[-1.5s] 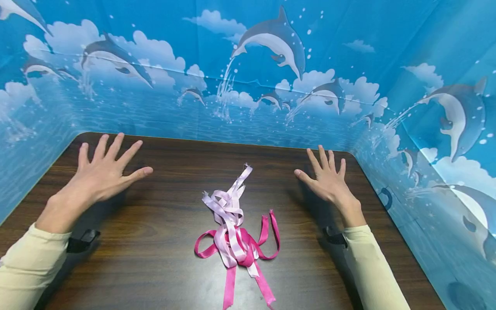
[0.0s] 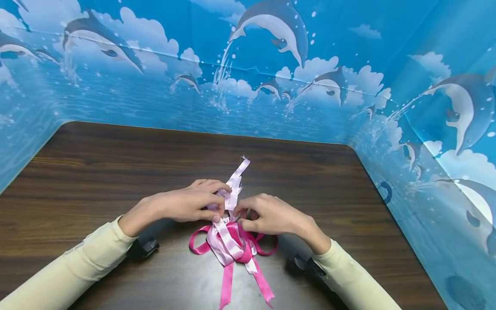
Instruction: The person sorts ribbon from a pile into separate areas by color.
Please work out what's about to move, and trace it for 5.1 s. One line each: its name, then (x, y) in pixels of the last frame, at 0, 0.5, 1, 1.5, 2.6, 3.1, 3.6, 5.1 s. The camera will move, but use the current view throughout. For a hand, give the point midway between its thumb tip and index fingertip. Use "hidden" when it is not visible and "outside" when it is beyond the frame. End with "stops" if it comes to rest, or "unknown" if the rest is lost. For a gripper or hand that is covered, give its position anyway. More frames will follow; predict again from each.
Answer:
light lilac satin ribbon: (223, 226) (227, 210) (233, 189) (250, 172) (233, 150) (232, 148) (229, 140) (226, 146)
left hand: (214, 221) (217, 203) (203, 181) (184, 162) (150, 136) (142, 136) (141, 132) (145, 134)
right hand: (231, 220) (226, 217) (247, 198) (281, 175) (304, 158) (308, 154) (301, 145) (294, 145)

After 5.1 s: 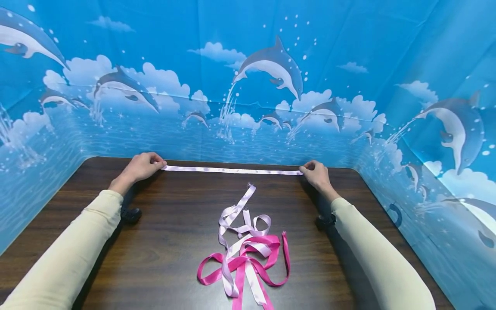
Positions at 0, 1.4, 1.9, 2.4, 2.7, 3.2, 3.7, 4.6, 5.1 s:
light lilac satin ribbon: (257, 232) (257, 227) (256, 214) (260, 207) (257, 202) (248, 196) (263, 179) (240, 163) (234, 166)
left hand: (158, 163) (217, 213) (225, 209) (252, 217) (246, 214) (226, 200) (204, 190) (161, 160) (150, 159)
right hand: (298, 168) (254, 217) (255, 202) (260, 196) (274, 195) (307, 188) (335, 165) (310, 159) (311, 167)

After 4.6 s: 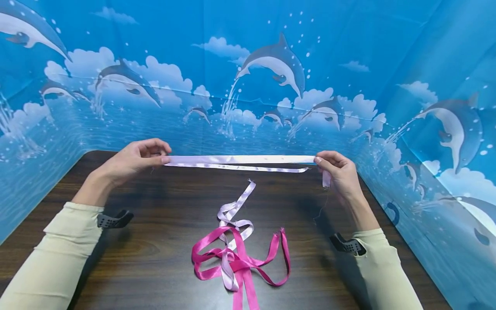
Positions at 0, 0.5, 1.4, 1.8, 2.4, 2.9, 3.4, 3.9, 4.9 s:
light lilac satin ribbon: (243, 159) (235, 162) (232, 176) stops
long frayed lilac ribbon: (239, 238) (239, 238) (239, 238) (239, 238) (239, 238) (239, 238) (236, 230) (238, 227) (247, 216)
left hand: (163, 155) (151, 154) (150, 169) (150, 168) (156, 159) (200, 195) (217, 221) (232, 218) (208, 204)
right hand: (311, 157) (311, 164) (302, 178) (302, 177) (302, 164) (310, 164) (288, 196) (278, 206) (251, 216)

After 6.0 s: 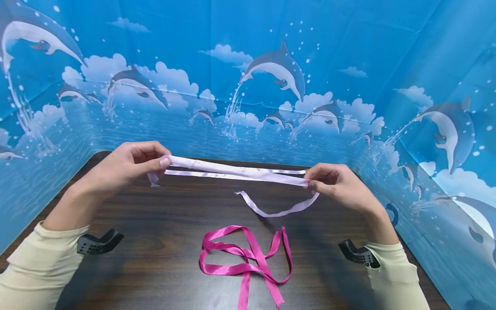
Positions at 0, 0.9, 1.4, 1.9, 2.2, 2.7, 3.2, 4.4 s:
long frayed lilac ribbon: (260, 175) (248, 165) (236, 169) (227, 174) (223, 181) (222, 186) stops
left hand: (163, 163) (138, 153) (127, 150) (127, 155) (121, 161) (121, 168) (129, 156) (210, 202)
right hand: (301, 183) (313, 174) (315, 178) (318, 187) (319, 190) (320, 189) (316, 175) (237, 221)

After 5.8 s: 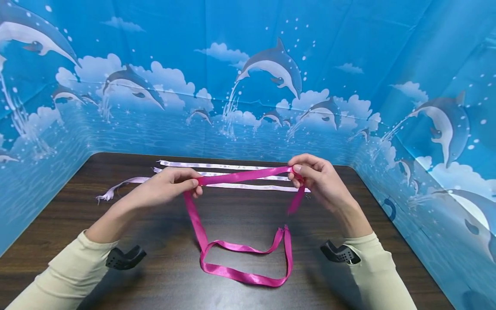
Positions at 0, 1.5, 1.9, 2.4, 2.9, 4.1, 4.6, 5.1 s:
hot pink satin ribbon: (229, 178) (234, 186) (232, 196) stops
hot pink satin ribbon: (214, 270) (214, 270) (214, 270) (214, 270) (214, 270) (214, 266) (231, 245) (230, 247)
left hand: (195, 187) (158, 182) (151, 196) (150, 194) (156, 175) (214, 237) (224, 215) (223, 225)
right hand: (286, 167) (302, 187) (303, 197) (306, 195) (300, 191) (240, 236) (235, 227) (243, 223)

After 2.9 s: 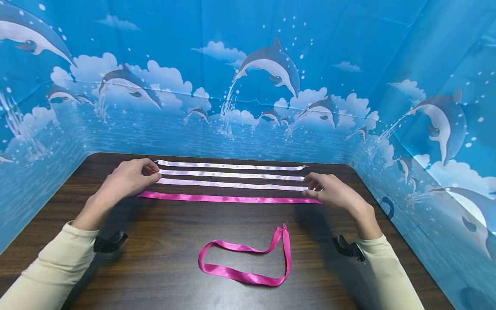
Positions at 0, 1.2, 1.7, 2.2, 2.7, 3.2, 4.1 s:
hot pink satin ribbon: (212, 270) (213, 266) (230, 245) (228, 247) (218, 227) (223, 194) (233, 187)
left hand: (154, 175) (212, 237) (222, 215) (222, 225) (217, 216) (201, 204) (155, 189)
right hand: (298, 190) (238, 236) (233, 227) (241, 223) (265, 201) (290, 184) (305, 192)

